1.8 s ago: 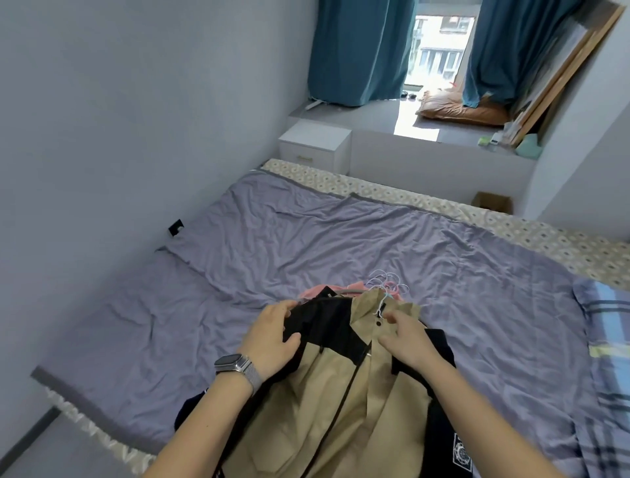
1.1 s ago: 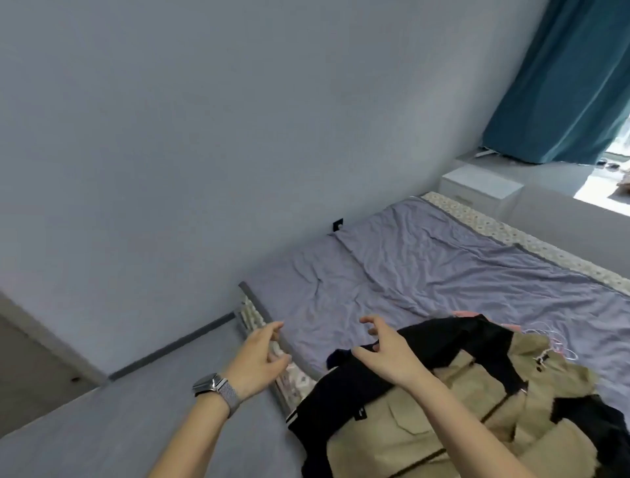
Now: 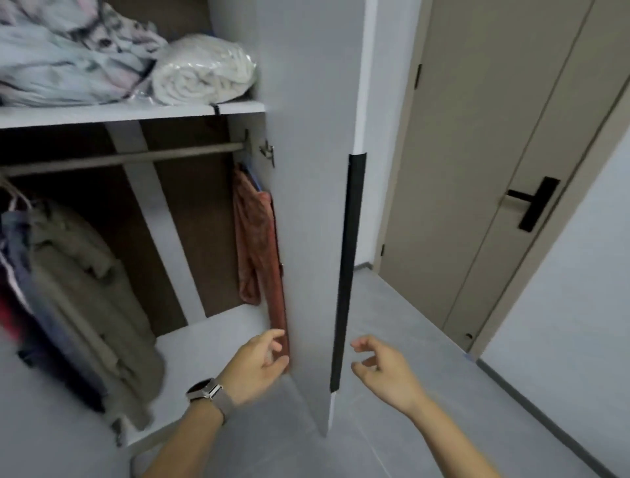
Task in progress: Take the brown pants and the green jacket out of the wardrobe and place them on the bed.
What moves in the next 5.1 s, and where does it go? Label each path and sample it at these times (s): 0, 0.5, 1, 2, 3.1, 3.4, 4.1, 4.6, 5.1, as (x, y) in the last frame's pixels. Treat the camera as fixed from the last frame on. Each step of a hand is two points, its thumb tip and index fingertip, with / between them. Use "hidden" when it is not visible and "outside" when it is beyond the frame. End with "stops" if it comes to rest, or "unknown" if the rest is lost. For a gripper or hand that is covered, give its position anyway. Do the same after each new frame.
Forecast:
brown pants on blue hanger: (258, 241) (258, 241) (254, 226) (225, 232) (178, 255) (181, 264) (211, 280) (267, 295) (354, 360)
green jacket on white hanger: (93, 306) (93, 306) (93, 306) (93, 306) (136, 287) (173, 284) (230, 302) (262, 342) (314, 378)
left hand: (286, 354)/(286, 329) (170, 272)/(170, 258) (181, 214)/(178, 206) (142, 208)/(142, 202) (94, 205)/(101, 214) (125, 222)/(131, 229) (185, 237)/(191, 241) (234, 230)/(230, 228) (319, 264)/(326, 271)
right hand: (355, 366)/(351, 347) (221, 284)/(217, 273) (245, 193)/(249, 181) (205, 176)/(207, 179) (158, 212)/(168, 220) (154, 214)/(161, 218) (188, 212)/(186, 221) (222, 240)/(225, 246) (328, 287)/(323, 311)

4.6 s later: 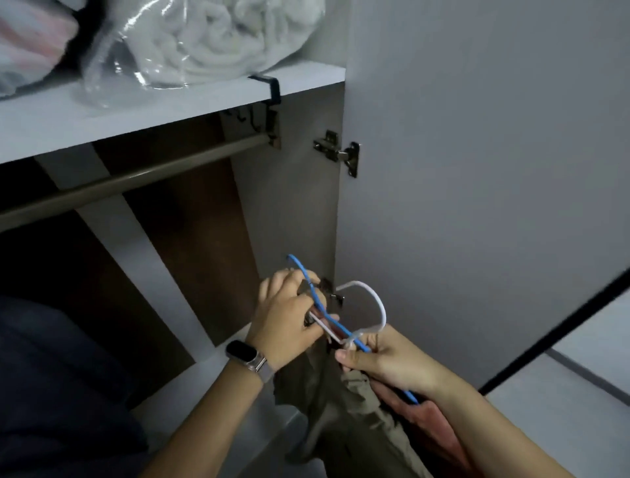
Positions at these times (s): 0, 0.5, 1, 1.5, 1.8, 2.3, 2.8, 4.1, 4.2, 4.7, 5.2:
brown pants on blue hanger: (431, 426) outside outside outside hidden hidden hidden hidden hidden hidden hidden
green jacket on white hanger: (349, 419) outside outside outside outside hidden hidden hidden hidden hidden hidden
left hand: (332, 317)/(320, 312) (584, 400)/(578, 399) outside outside unknown
right hand: (335, 354)/(347, 368) outside outside unknown

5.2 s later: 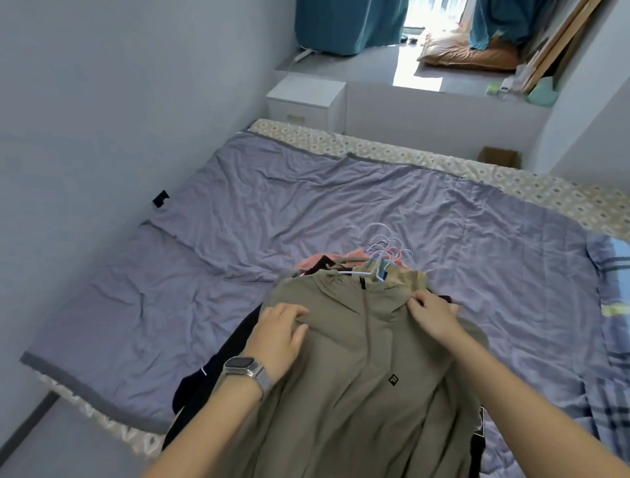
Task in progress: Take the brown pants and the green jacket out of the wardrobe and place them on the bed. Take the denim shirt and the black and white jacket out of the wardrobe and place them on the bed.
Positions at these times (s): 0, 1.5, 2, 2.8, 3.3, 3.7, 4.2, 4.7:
green jacket on white hanger: (359, 379) outside stops
left hand: (303, 325)/(306, 311) outside unknown
right hand: (410, 299)/(411, 314) outside/(62, 426) outside unknown

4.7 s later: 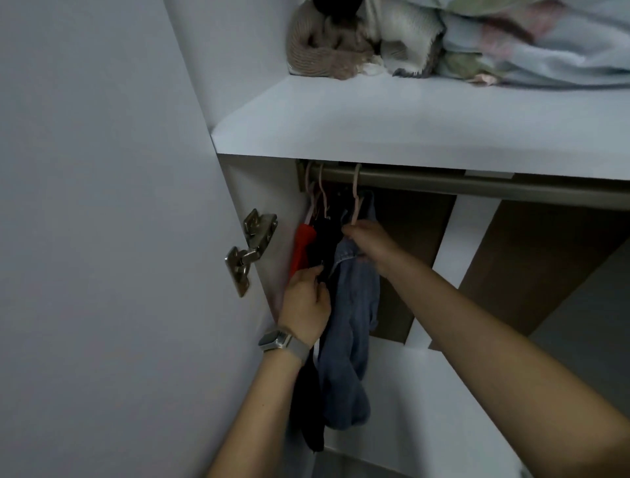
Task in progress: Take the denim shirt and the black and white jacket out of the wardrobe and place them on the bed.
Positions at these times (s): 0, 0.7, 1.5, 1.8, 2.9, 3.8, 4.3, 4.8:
denim shirt on pink hanger: (349, 315) (425, 344) (466, 408) (490, 455) outside hidden hidden hidden
black and white jacket on hanger: (315, 325) (342, 339) (400, 386) (445, 368) outside hidden hidden hidden
left hand: (318, 282)/(320, 262) (349, 251)/(346, 242) (439, 311)/(447, 292) (511, 378)/(496, 359) outside unknown
right hand: (345, 230)/(338, 238) (420, 232)/(420, 237) (489, 297)/(487, 292) (511, 324)/(506, 319) outside unknown

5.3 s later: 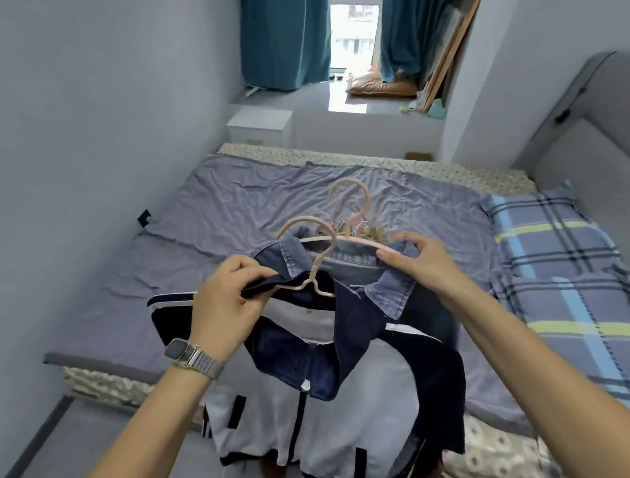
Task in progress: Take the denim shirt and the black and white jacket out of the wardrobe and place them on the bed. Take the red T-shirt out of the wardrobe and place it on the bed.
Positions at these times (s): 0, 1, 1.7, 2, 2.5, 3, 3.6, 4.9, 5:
denim shirt on pink hanger: (389, 291) (382, 267) (408, 275) (424, 280) stops
black and white jacket on hanger: (320, 394) (348, 249) (379, 227) (360, 257) (351, 269) (351, 284) stops
left hand: (277, 284)/(280, 276) (322, 211)/(323, 202) (361, 159)/(354, 151) (333, 211)/(325, 205) (303, 247)/(302, 244) (247, 322)/(238, 312) unknown
right hand: (376, 253)/(380, 252) (377, 231)/(379, 221) (405, 171)/(413, 185) (387, 214)/(397, 219) (390, 246)/(390, 249) (307, 279)/(300, 267) unknown

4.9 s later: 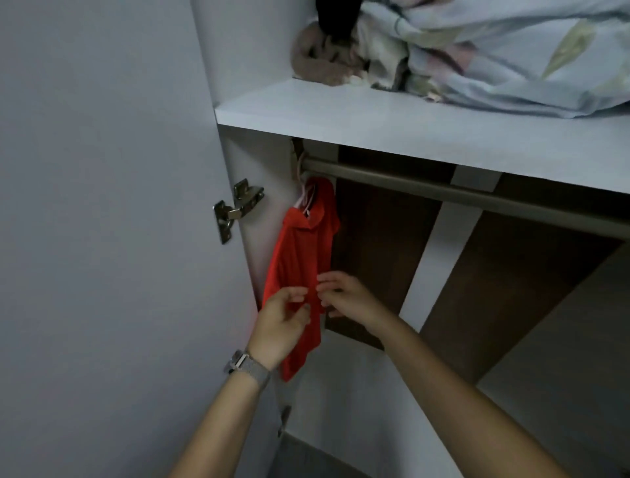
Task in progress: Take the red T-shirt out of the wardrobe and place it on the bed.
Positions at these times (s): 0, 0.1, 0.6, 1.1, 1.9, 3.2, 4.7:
red T-shirt on hanger: (300, 266) (300, 266) (297, 251) (336, 303) (483, 405) hidden hidden
left hand: (303, 309)/(310, 292) (298, 285)/(306, 269) (290, 264)/(294, 249) (304, 260)/(309, 245) (484, 350)/(479, 335) unknown
right hand: (321, 293)/(316, 280) (312, 263)/(309, 248) (285, 215)/(285, 209) (355, 269)/(346, 263) (575, 420)/(590, 391) unknown

